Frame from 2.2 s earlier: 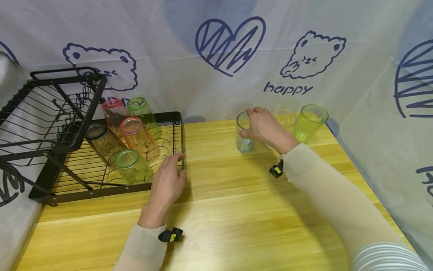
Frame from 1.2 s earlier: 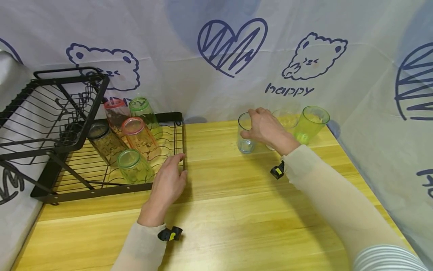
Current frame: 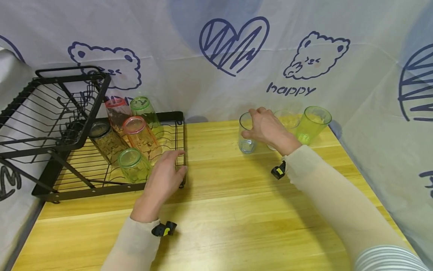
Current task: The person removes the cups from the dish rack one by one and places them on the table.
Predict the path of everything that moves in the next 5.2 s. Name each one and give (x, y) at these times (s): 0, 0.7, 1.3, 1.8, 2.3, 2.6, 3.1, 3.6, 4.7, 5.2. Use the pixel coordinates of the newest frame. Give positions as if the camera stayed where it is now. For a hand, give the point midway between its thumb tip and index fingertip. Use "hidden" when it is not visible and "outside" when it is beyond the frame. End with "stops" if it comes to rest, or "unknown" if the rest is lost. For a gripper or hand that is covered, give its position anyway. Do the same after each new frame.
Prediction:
short green cup: (135, 166) (135, 166) (143, 167) (142, 166) (149, 145) (166, 143) (190, 147) (208, 148) (213, 137) (214, 140)
left hand: (185, 157) (149, 148) (148, 156) (145, 156) (150, 141) (166, 141) (184, 147) (202, 152) (185, 161) (184, 161)

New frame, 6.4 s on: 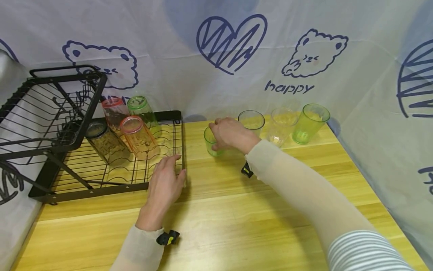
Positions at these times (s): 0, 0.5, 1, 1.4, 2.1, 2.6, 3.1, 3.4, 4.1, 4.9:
tall orange cup: (139, 137) (139, 137) (139, 137) (139, 137) (145, 142) (147, 140) (148, 140) (150, 136) (175, 140) (209, 158)
left hand: (182, 161) (182, 161) (182, 161) (181, 158) (149, 123) (149, 127) (149, 128) (150, 128) (165, 136) (194, 159)
right hand: (210, 137) (210, 137) (210, 137) (210, 137) (211, 137) (211, 138) (209, 136) (206, 134) (210, 126) (221, 144)

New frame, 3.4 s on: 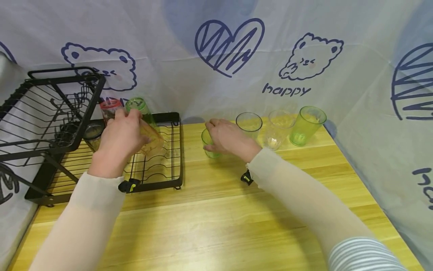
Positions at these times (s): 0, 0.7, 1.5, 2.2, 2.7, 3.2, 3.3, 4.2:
tall orange cup: (148, 138) (171, 141) (204, 161) (209, 161) (229, 164) (252, 165) (258, 164) (321, 154)
left hand: (148, 130) (163, 137) (192, 160) (203, 165) (192, 165) (187, 168) stops
right hand: (204, 136) (209, 128) (219, 146) (224, 149) (232, 150) (251, 151) (257, 151) (318, 138)

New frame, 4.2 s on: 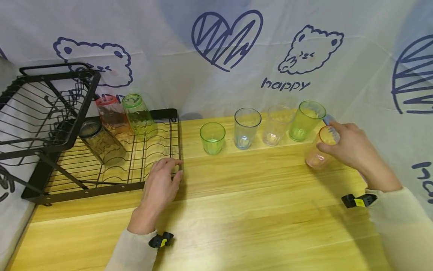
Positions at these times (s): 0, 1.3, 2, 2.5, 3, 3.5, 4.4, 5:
tall orange cup: (321, 148) (322, 148) (322, 149) (323, 148) (331, 147) stops
left hand: (182, 165) (182, 165) (182, 165) (182, 165) (181, 163) (149, 113) (146, 104) (147, 109)

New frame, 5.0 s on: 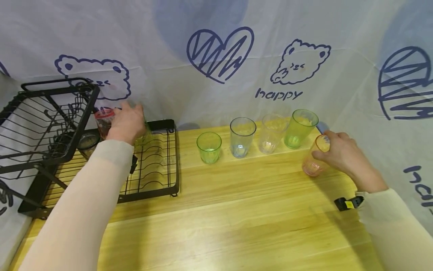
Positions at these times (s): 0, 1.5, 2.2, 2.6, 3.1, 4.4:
tall green cup: (143, 131) (154, 144) (191, 163) (198, 169) (201, 174) (257, 160)
left hand: (145, 121) (149, 141) (177, 165) (186, 171) (192, 177) (180, 176)
right hand: (314, 142) (281, 132) (217, 148) (210, 158) (214, 161) (254, 148)

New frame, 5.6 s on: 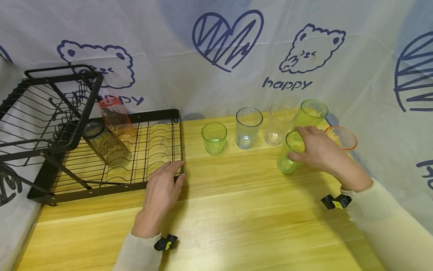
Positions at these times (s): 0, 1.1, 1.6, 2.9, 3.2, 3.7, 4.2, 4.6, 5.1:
left hand: (184, 165) (184, 166) (184, 165) (184, 165) (184, 165) (184, 165) (172, 158) (148, 137) (121, 123)

